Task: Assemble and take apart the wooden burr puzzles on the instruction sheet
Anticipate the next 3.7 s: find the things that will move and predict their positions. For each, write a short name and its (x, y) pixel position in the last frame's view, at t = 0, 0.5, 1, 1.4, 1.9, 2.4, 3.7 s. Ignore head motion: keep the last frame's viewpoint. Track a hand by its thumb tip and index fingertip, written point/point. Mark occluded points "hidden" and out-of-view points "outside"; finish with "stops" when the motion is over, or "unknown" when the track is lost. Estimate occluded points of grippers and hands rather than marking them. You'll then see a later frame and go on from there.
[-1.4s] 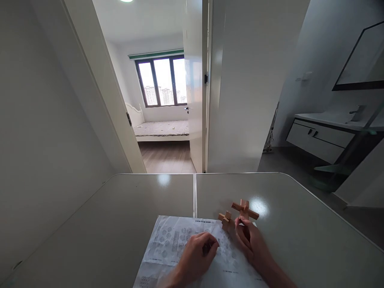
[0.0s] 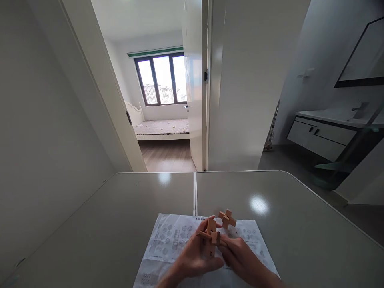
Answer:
reddish wooden slat with oval slot: (211, 238) (211, 240) (212, 241) (208, 238) (215, 243) (216, 243) (221, 240)
left hand: (202, 262)/(199, 214) (205, 266)/(200, 222) (209, 270)/(200, 222) (205, 256)/(194, 219) (208, 261)/(197, 219) (212, 267)/(197, 218) (212, 262)/(199, 217)
right hand: (202, 241)/(199, 250) (202, 239)/(206, 255) (200, 240)/(204, 255) (204, 229)/(202, 238) (208, 225)/(212, 242) (207, 227)/(210, 241) (208, 228)/(213, 241)

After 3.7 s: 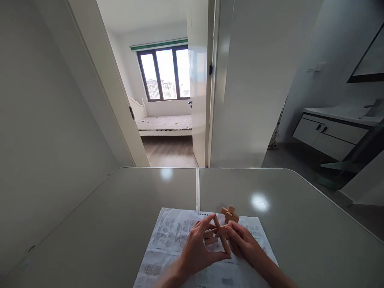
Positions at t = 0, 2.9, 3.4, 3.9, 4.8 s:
reddish wooden slat with narrow notch: (209, 234) (210, 240) (203, 230) (190, 210) (184, 211)
reddish wooden slat with C-shaped cutout: (218, 233) (220, 223) (223, 214) stops
reddish wooden slat with oval slot: (222, 235) (224, 226) (230, 217) stops
left hand: (213, 256)/(201, 212) (212, 246)/(216, 243) (199, 227)/(202, 228) (176, 210)/(179, 206) (173, 209)/(174, 205)
right hand: (210, 223)/(214, 235) (214, 216)/(215, 225) (220, 210)/(225, 226) stops

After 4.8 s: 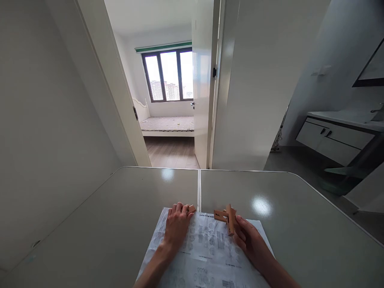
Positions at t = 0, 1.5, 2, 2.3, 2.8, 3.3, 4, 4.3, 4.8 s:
reddish wooden slat with C-shaped cutout: (222, 215) (218, 236) (218, 233) (216, 231) (215, 230) (213, 226) (211, 222) stops
reddish wooden slat with oval slot: (231, 221) (223, 242) (231, 239) (229, 237) (229, 238) (233, 236) (221, 241) (220, 244) (217, 244)
left hand: (175, 209)/(175, 205) (195, 220)/(191, 233) (193, 218)/(190, 231) (191, 215)/(189, 227) (190, 214)/(190, 226) unknown
right hand: (221, 212)/(225, 227) (218, 234)/(202, 223) (215, 227)/(206, 223) (214, 224)/(205, 223) (213, 226)/(206, 220) (216, 222)/(210, 218) (205, 235)/(202, 227) (205, 236)/(200, 224) (205, 235)/(199, 222)

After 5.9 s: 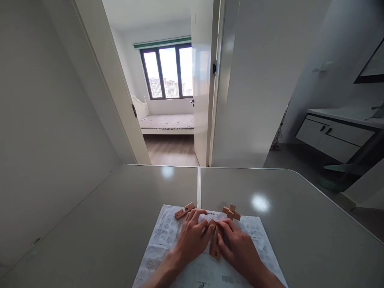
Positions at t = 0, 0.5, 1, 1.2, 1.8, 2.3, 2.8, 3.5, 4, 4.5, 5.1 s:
reddish wooden slat with narrow notch: (185, 210) (185, 210) (185, 210) (185, 210) (182, 212) (176, 213) stops
reddish wooden slat with C-shaped cutout: (210, 226) hidden hidden hidden (192, 212) (186, 213) (180, 215) stops
reddish wooden slat with oval slot: (216, 241) (215, 240) (213, 230) (208, 227) (200, 215) (192, 214) (190, 215) (188, 217) stops
light wooden cross burr puzzle: (232, 213) (232, 213) (232, 213) (232, 213) (232, 213) (232, 213) (232, 213) (224, 213) (216, 223) (213, 224) (219, 233)
left hand: (194, 221)/(194, 227) (203, 249)/(207, 230) (194, 235)/(203, 228) (190, 227)/(197, 220) (185, 217)/(185, 204) (176, 214)/(177, 199) (182, 217)/(186, 201) (187, 222)/(194, 214) (198, 229)/(197, 207) (201, 237)/(198, 211) (205, 248)/(203, 221)
right hand: (204, 230)/(199, 221) (205, 230)/(198, 222) (206, 229)/(198, 222) (207, 229)/(200, 217) (207, 231)/(200, 219) (207, 231)/(200, 219) (205, 228)/(200, 224) (208, 222)/(206, 216) (205, 237)/(202, 236) (205, 228)/(202, 225) (207, 232)/(206, 247)

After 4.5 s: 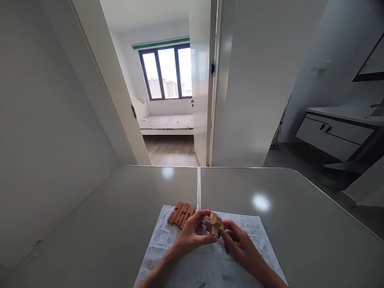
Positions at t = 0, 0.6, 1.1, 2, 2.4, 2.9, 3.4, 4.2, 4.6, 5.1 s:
light wooden cross burr puzzle: (213, 224) (219, 233) (218, 233) (216, 231) (215, 232) (218, 241) (218, 242) (217, 238) (215, 238) (215, 234)
left hand: (201, 237)/(197, 211) (205, 247)/(203, 220) (205, 246)/(202, 221) (209, 253)/(203, 215) (206, 249)/(202, 214) (210, 260)/(207, 223) (210, 263)/(209, 229) (207, 252)/(205, 226) (207, 252)/(205, 226) (204, 242)/(206, 223)
right hand: (205, 227)/(202, 225) (207, 232)/(206, 247) (208, 229)/(206, 247) (209, 232)/(201, 243) (203, 238)/(199, 244) (204, 241)/(203, 250) (203, 245)/(202, 256) (201, 245)/(212, 265) (199, 245)/(206, 263) (203, 240)/(193, 245)

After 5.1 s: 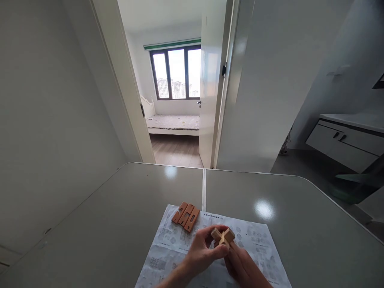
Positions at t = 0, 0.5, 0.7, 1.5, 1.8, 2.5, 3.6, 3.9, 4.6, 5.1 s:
light wooden cross burr puzzle: (223, 238) (223, 238) (223, 237) (227, 248) (230, 246) (225, 240) (226, 245) (228, 247) stops
left hand: (212, 246)/(213, 227) (211, 245)/(214, 228) (211, 245)/(213, 228) (199, 225)/(217, 231) (207, 240)/(219, 228) (211, 236)/(216, 224) (222, 265)/(215, 228) (225, 266)/(217, 227) (218, 258)/(217, 229) (223, 264)/(217, 229)
right hand: (210, 243)/(198, 247) (209, 245)/(197, 247) (209, 240)/(201, 257) (211, 244)/(202, 244) (213, 243)/(207, 236) (212, 237)/(208, 230) (215, 234)/(212, 235) (216, 234)/(217, 250) (217, 234)/(215, 248) (218, 232)/(215, 248)

